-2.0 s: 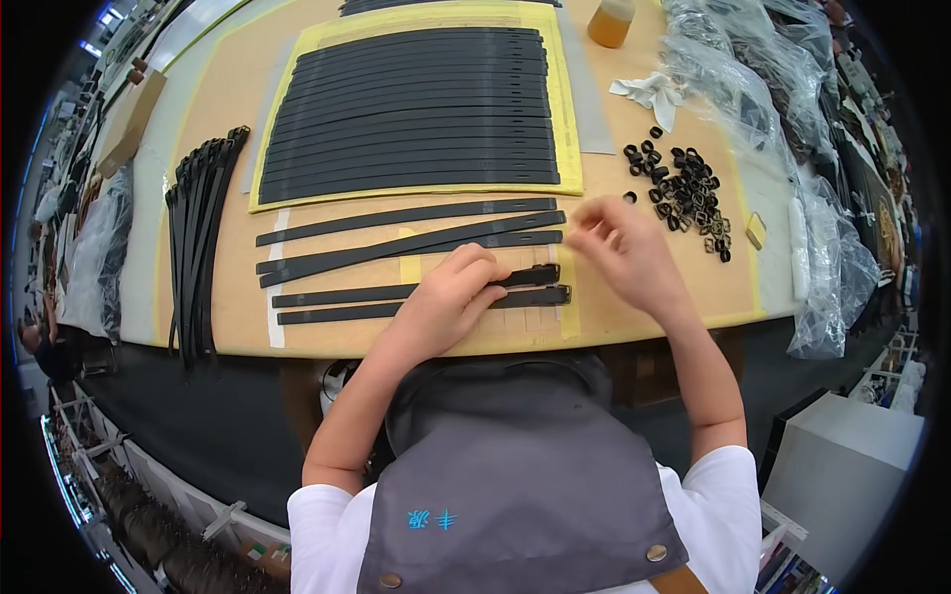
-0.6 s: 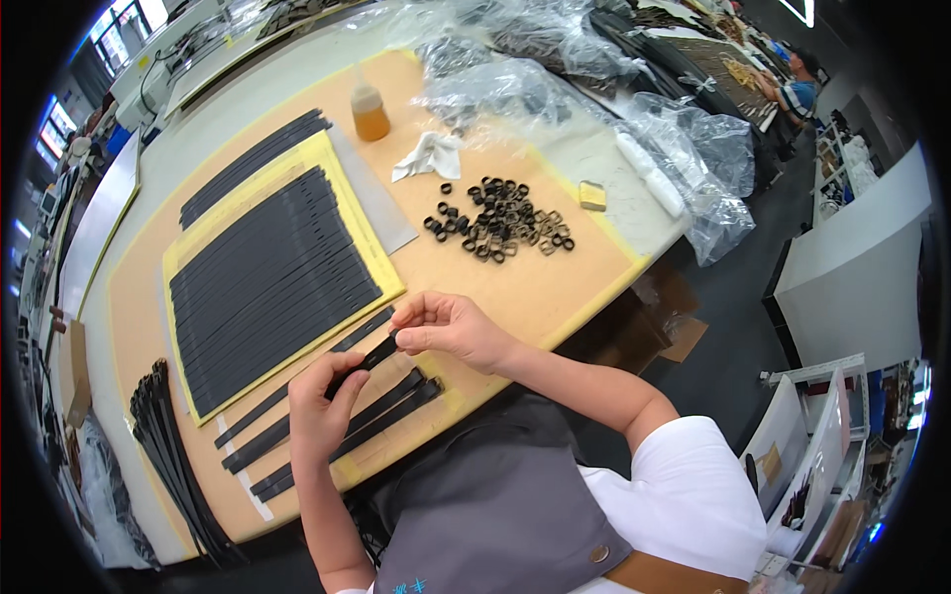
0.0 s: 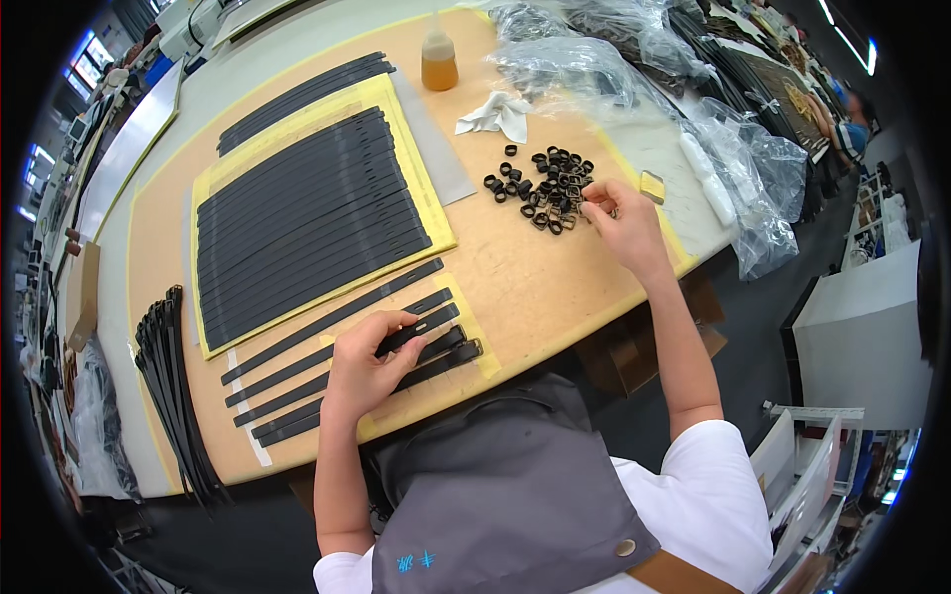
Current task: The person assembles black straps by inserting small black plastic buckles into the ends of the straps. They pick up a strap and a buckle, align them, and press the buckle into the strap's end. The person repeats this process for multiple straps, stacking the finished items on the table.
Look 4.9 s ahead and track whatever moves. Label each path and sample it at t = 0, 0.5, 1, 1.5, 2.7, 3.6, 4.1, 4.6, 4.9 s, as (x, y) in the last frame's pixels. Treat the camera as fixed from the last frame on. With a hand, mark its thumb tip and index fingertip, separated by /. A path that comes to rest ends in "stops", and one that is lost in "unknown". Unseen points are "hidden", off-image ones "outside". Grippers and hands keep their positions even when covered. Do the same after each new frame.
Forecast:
small metal buckle: hidden (567, 221) (539, 253) (541, 257) (549, 329) (463, 309) (452, 302) (451, 299) (443, 292)
left hand: (421, 341)/(411, 321) (417, 342)/(406, 324) (415, 347)/(407, 329) (419, 348)/(407, 332) (426, 348)/(414, 331) (433, 346)/(420, 325) (430, 333)/(417, 317) (427, 328)/(412, 311) (424, 322)/(406, 310)
right hand: (582, 209)/(584, 197) (578, 223)/(578, 215) (548, 254)/(554, 249) (554, 253)/(562, 255) (565, 350)/(553, 330) (470, 295)/(471, 291) (462, 307)/(461, 300) (457, 302)/(460, 297) (453, 292)/(456, 288)

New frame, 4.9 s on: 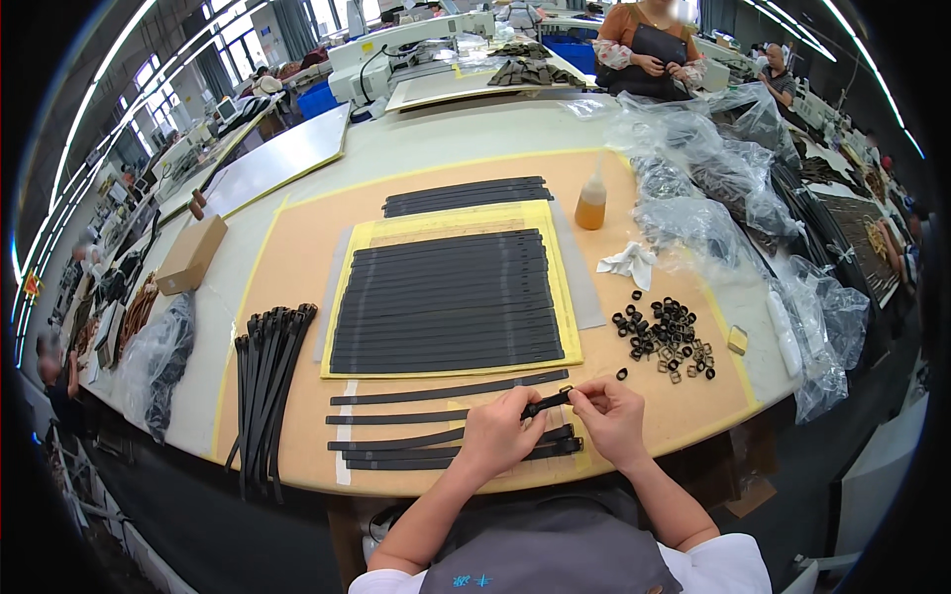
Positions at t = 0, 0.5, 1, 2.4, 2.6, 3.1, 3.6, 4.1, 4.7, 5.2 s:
small metal buckle: (566, 395) (549, 411) (547, 421) hidden hidden hidden hidden hidden hidden hidden
left hand: (544, 413)/(534, 401) (546, 418)/(533, 407) (543, 427)/(538, 421) (534, 444)/(523, 421) (533, 445)/(526, 425) (525, 442)/(521, 426) (523, 445)/(517, 432) (532, 450)/(532, 436) (537, 446)/(535, 427) (536, 444)/(535, 427)
right hand: (574, 397)/(576, 394) (557, 416)/(561, 410) (552, 428)/(550, 423) (541, 432)/(548, 417) (541, 434)/(548, 418) (557, 416)/(550, 415) (545, 442)/(534, 433) (527, 446)/(528, 442) (550, 432)/(553, 435) (546, 431)/(552, 436)

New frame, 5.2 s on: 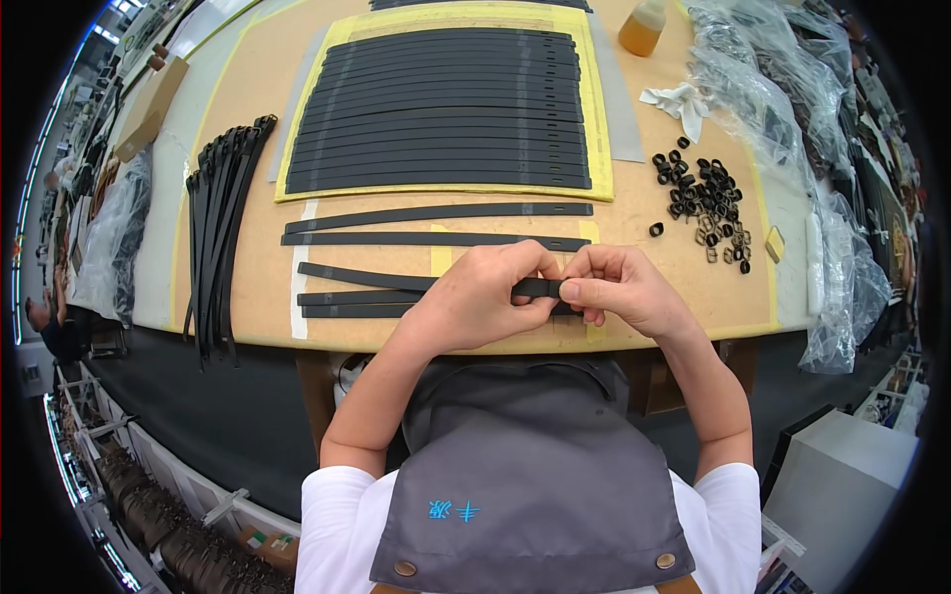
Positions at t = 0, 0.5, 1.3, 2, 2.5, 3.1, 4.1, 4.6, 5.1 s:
black strap: (431, 284) (430, 289) (394, 283) (387, 289) (412, 298) (441, 288) stops
black strap: (438, 238) (438, 238) (438, 238) (438, 238) (438, 238) (438, 238) (442, 256) (451, 262) (444, 266)
small black loop: (655, 229) (655, 229) (655, 229) (655, 229) (655, 229) (655, 229) (592, 234) (564, 259) hidden
left hand: (545, 301)/(547, 276) (547, 304)/(547, 281) (518, 305)/(514, 287) (493, 328)/(482, 305) (414, 319)/(399, 301) (430, 307)/(424, 289) (533, 262)/(541, 241) (542, 274)/(552, 251) (547, 274)/(551, 248)
right hand: (562, 286)/(567, 292) (562, 290)/(567, 296) (525, 301)/(531, 308) (505, 318)/(532, 332) (561, 323)/(572, 332) (570, 277)/(583, 261) (609, 240)/(612, 231) (583, 260)/(582, 247) (690, 207)/(690, 206)

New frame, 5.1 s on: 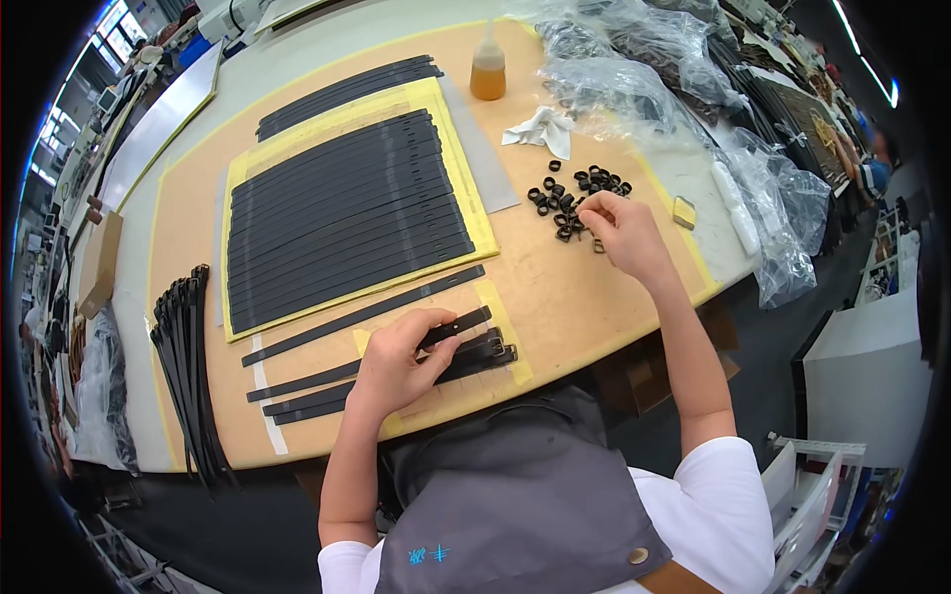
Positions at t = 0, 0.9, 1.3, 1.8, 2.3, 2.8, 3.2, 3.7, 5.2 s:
small metal buckle: hidden (548, 239) (545, 266) (551, 266) (549, 294) (492, 327) (469, 338) (465, 343) hidden
left hand: (455, 342)/(450, 319) (444, 340)/(438, 322) (442, 338)/(437, 322) (442, 337)/(437, 320) (444, 341)/(438, 323) (453, 347)/(444, 333) (462, 355)/(452, 335) (467, 356)/(457, 337) (449, 360)/(440, 343)
right hand: (576, 225)/(577, 223) (558, 238)/(569, 233) (550, 271)/(553, 251) (556, 277)/(559, 255) (548, 300)/(553, 293) (499, 317)/(497, 321) (477, 337)/(475, 336) (469, 344)/(474, 332) (459, 346)/(469, 348)

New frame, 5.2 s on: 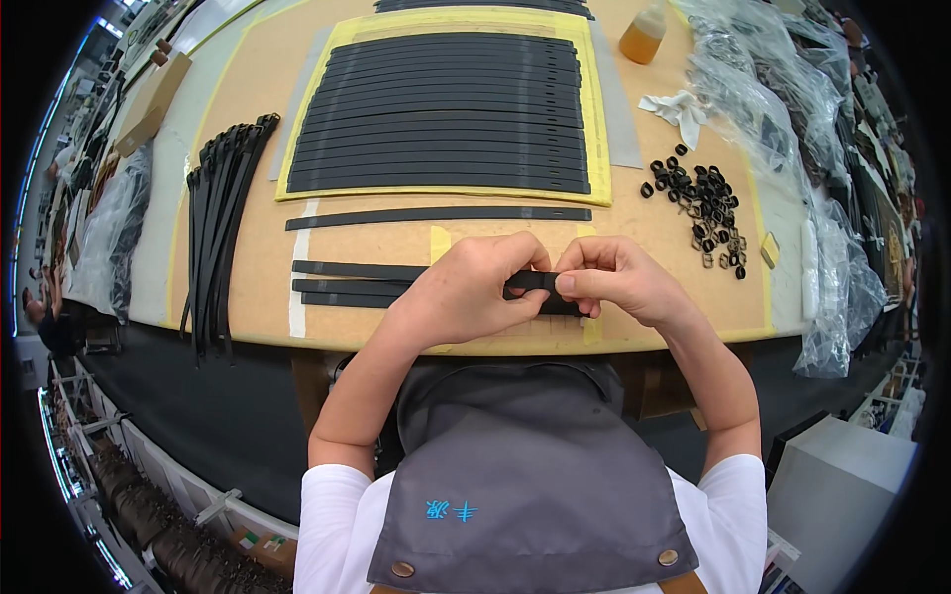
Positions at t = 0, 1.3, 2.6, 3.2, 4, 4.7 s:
black strap: (437, 214) (437, 214) (437, 214) (437, 214) (422, 224) (440, 233)
small black loop: (646, 190) (646, 190) (646, 190) (646, 190) (646, 190) (592, 234)
left hand: (538, 293)/(538, 271) (540, 292)/(539, 272) (529, 291)/(536, 261) (474, 277)/(478, 251) (503, 254)/(509, 236) (540, 248)/(542, 224)
right hand: (558, 282)/(560, 287) (558, 285)/(563, 291) (535, 276)/(525, 284) (517, 283)/(564, 292) (550, 240)/(562, 234) (601, 232)/(594, 223)

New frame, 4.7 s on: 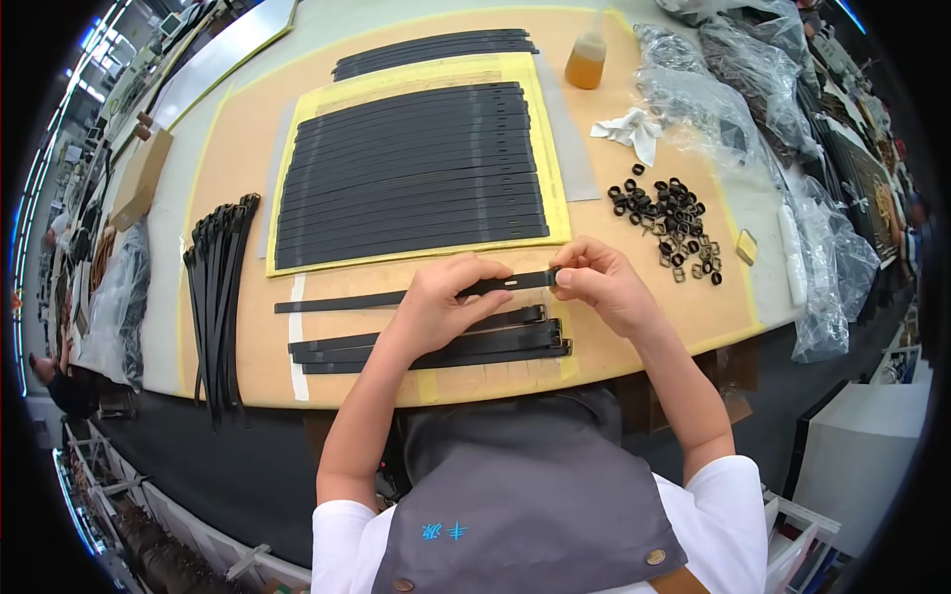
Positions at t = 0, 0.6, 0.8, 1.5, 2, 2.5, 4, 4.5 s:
black strap: (415, 296) (440, 313) (426, 313) (418, 308) (408, 310) (407, 307) (412, 320) (402, 309)
small metal buckle: hidden hidden hidden (620, 254) (609, 265) (546, 176) (515, 295) (510, 277)
small black loop: (553, 276) (524, 291) hidden hidden hidden hidden hidden hidden
left hand: (504, 298)/(503, 276) (525, 307)/(522, 281) (513, 304)/(511, 277) (508, 304)/(508, 281) (502, 302)/(500, 281) (501, 295)/(495, 278) (515, 313)/(509, 296) (502, 294)/(494, 273)
right hand: (560, 272)/(553, 264) (530, 290)/(526, 274) (632, 243)/(633, 238) (626, 254)/(625, 247) (615, 278)/(617, 260) (546, 174)/(547, 177) (512, 299)/(519, 280) (552, 65)/(548, 70)

